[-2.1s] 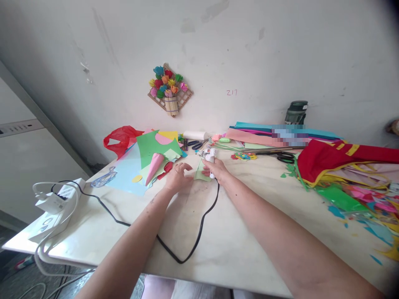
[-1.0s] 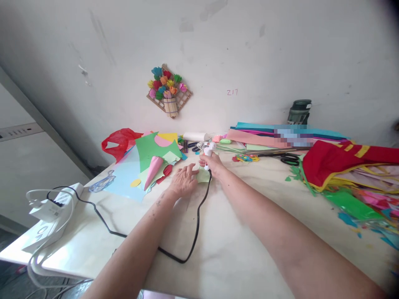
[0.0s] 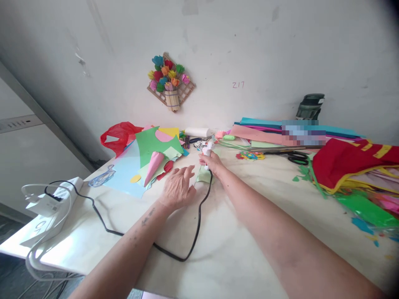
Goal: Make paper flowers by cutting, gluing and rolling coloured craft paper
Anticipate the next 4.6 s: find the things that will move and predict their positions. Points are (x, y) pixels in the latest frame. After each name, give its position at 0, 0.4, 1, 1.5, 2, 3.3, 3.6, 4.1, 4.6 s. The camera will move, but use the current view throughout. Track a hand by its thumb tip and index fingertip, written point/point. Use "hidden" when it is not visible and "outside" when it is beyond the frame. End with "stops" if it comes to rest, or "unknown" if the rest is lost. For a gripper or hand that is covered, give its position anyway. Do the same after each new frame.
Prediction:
white hot glue gun: (207, 149) (207, 149) (206, 149) (207, 149) (208, 150) (180, 165) (175, 166) (192, 172) (192, 172)
left hand: (191, 186)/(197, 168) (193, 174)/(196, 172) (200, 179)/(202, 177) (202, 185)/(199, 183) (195, 178)/(192, 177) (165, 150)/(163, 159) (173, 145)/(169, 148) (193, 143)/(189, 147) (202, 156)/(200, 152)
right hand: (199, 155)/(201, 154) (199, 154)/(201, 154) (198, 155)/(200, 154) (198, 155)/(199, 155) (198, 155)/(200, 155) (188, 171)/(189, 165) (181, 172)/(183, 168) (205, 151)/(200, 147) (209, 155)/(210, 161)

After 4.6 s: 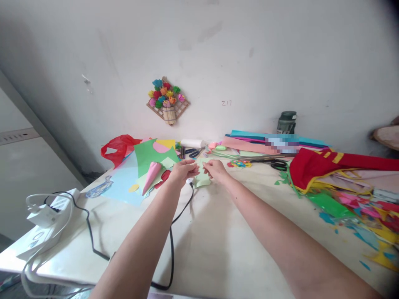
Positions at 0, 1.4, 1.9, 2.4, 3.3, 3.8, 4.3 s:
light green paper strip: (202, 174) (208, 171) (217, 164) (216, 156) stops
left hand: (197, 165)/(195, 161) (196, 178)/(197, 175) (206, 159)/(202, 164) (207, 158)/(204, 163) (217, 165)/(214, 170) (212, 162)/(208, 167) (216, 164)/(212, 168)
right hand: (203, 164)/(203, 169) (205, 182)/(207, 182) (220, 167)/(220, 166) (226, 166)/(222, 171) (217, 173)/(217, 175) (225, 163)/(217, 169) (218, 171)/(218, 171)

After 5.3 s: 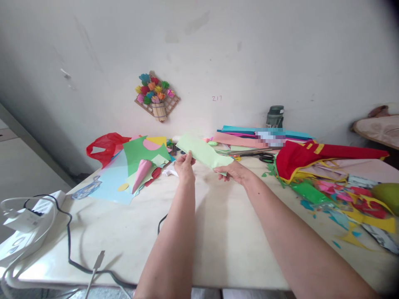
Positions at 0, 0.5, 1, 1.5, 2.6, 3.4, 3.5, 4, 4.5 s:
light green paper strip: (203, 152) (211, 156) (217, 147) (207, 151) (204, 147) (194, 151) (194, 151) (201, 149) (198, 152)
left hand: (191, 151)/(191, 156) (171, 153)/(173, 157) (222, 177)/(219, 177) (182, 148)/(186, 153) (205, 155)/(202, 161) (194, 155)/(192, 160) (194, 155)/(192, 160) (202, 155)/(199, 161) (191, 153)/(189, 159)
right hand: (214, 170)/(215, 170) (224, 172)/(225, 172) (223, 164)/(225, 165) (218, 169)/(218, 168) (212, 168)/(213, 168) (218, 159)/(219, 163) (219, 157)/(221, 162) (208, 166)/(209, 168) (209, 170)/(212, 172)

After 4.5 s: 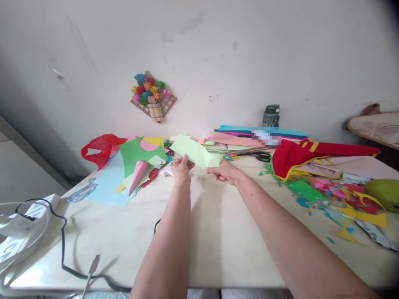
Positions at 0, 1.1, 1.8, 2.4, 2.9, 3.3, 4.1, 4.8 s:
light green paper strip: (195, 152) (209, 141) (193, 142) (189, 139) (203, 134) (195, 134) (182, 123) (179, 135)
left hand: (188, 153)/(186, 159) (198, 149)/(212, 156) (197, 150)/(204, 150) (198, 150)/(199, 156) (220, 178)/(213, 178) (215, 170)/(212, 174) (193, 146)/(193, 152) (185, 150)/(186, 152)
right hand: (206, 170)/(209, 172) (212, 159)/(210, 159) (200, 169)/(198, 167) (210, 162)/(207, 169) (214, 158)/(213, 161) (210, 159)/(209, 162) (205, 163)/(200, 164) (213, 186)/(217, 175)

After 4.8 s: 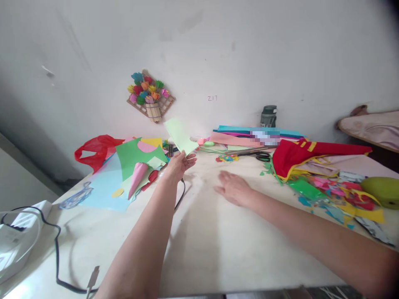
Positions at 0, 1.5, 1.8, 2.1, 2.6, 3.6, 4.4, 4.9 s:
light green paper strip: (180, 136) (204, 143) (211, 147) (208, 147) (190, 148) (198, 154) (173, 149) (165, 151)
long black-handled scissors: (259, 155) (259, 155) (261, 156) (264, 156) (268, 157) (220, 158) (221, 167) (219, 167)
left hand: (186, 151)/(188, 153) (205, 158)/(202, 164) (209, 164)/(206, 169) (207, 166)/(205, 168) (204, 167)/(200, 167) (199, 163)/(198, 169) (180, 156)/(179, 160) (173, 156)/(172, 159)
right hand: (215, 187)/(218, 176) (239, 164)/(240, 164) (253, 157)/(256, 155) (255, 155)/(251, 153) (260, 161)/(262, 160) (214, 167)/(217, 158) (217, 170)/(218, 173) (217, 175)/(218, 171)

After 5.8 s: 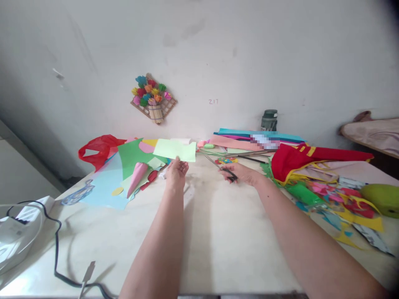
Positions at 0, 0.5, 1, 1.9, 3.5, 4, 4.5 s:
light green paper strip: (176, 149) (183, 151) (190, 152) (171, 149) (146, 141) (151, 138) (172, 141)
long black-handled scissors: (223, 169) (222, 175) (216, 177) (217, 171) (213, 161) hidden hidden
short scissors with dark blue handles: hidden hidden hidden hidden hidden (183, 139) (192, 147)
left hand: (179, 156)/(179, 161) (185, 158)/(184, 161) (192, 159)/(190, 163) (175, 155)/(174, 159) (152, 145)/(152, 149) (154, 144)/(155, 143) (174, 148)/(174, 149)
right hand: (221, 172)/(223, 175) (226, 181)/(223, 182) (219, 185)/(217, 185) (217, 176)/(218, 178) unknown

